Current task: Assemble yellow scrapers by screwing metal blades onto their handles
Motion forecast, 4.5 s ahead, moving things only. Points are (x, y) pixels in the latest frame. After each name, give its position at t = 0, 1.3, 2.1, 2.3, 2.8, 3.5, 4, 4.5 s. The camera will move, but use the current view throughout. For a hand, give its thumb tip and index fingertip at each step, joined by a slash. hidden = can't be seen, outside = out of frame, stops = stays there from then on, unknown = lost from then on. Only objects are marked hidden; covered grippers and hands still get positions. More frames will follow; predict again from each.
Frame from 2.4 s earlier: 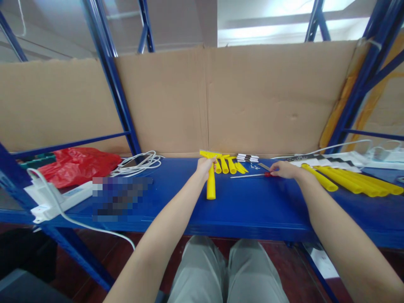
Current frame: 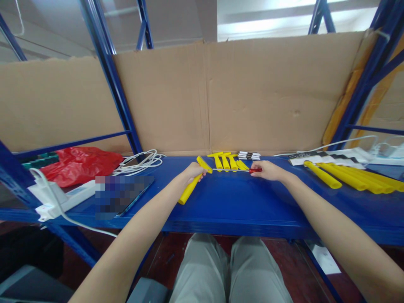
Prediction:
yellow scraper: (194, 183) (193, 183) (195, 183) (196, 183) (201, 181) (203, 181) (197, 183) (197, 183)
right hand: (252, 174)/(252, 173) (250, 173)/(250, 172) (251, 175)/(252, 170) (252, 172)/(255, 170) (250, 169)/(251, 168) (249, 170)/(249, 169) (249, 172)/(251, 171) (252, 165)/(255, 161)

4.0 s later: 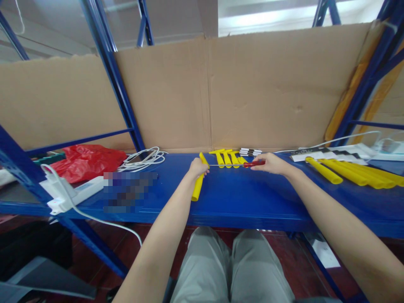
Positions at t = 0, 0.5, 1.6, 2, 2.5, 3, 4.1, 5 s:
right hand: (250, 168)/(253, 167) (253, 161)/(257, 157) (249, 157)/(255, 159) (250, 154)/(255, 158) (250, 156)/(254, 162) (250, 159)/(256, 154) (255, 146)/(251, 154) (253, 154)/(253, 156)

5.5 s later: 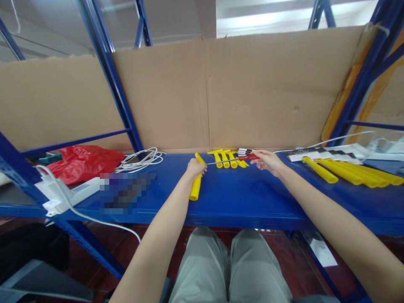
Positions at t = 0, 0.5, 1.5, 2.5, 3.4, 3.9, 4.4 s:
right hand: (251, 151)/(250, 153) (255, 151)/(253, 151) (257, 146)/(253, 156) (256, 145)/(258, 158) (257, 148)/(262, 156) (256, 151)/(256, 156) (253, 152)/(254, 162)

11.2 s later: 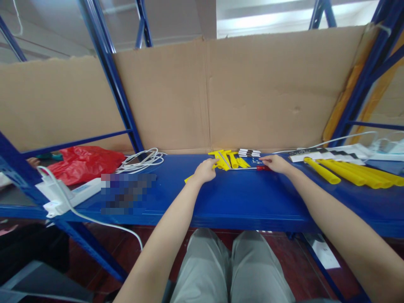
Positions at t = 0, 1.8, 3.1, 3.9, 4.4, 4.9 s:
yellow scraper: (207, 170) (212, 170) (213, 170) (212, 170) (214, 167) (215, 168)
left hand: (211, 170)/(219, 160) (220, 170)/(226, 162) (222, 169)/(229, 163) stops

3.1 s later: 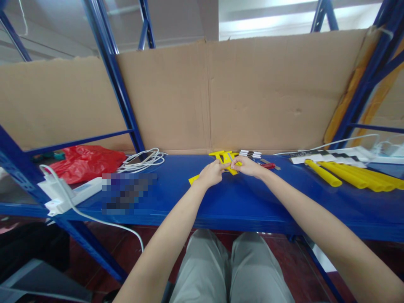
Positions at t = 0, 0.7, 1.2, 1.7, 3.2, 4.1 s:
left hand: (222, 170)/(230, 164) (222, 170)/(230, 164) (221, 169)/(229, 162) (222, 169)/(230, 164) (222, 166)/(230, 161) (221, 158)/(225, 150)
right hand: (233, 167)/(232, 169) (231, 168)/(232, 166) (234, 162)/(232, 156) (235, 163)/(231, 158) (263, 162)/(261, 163) unknown

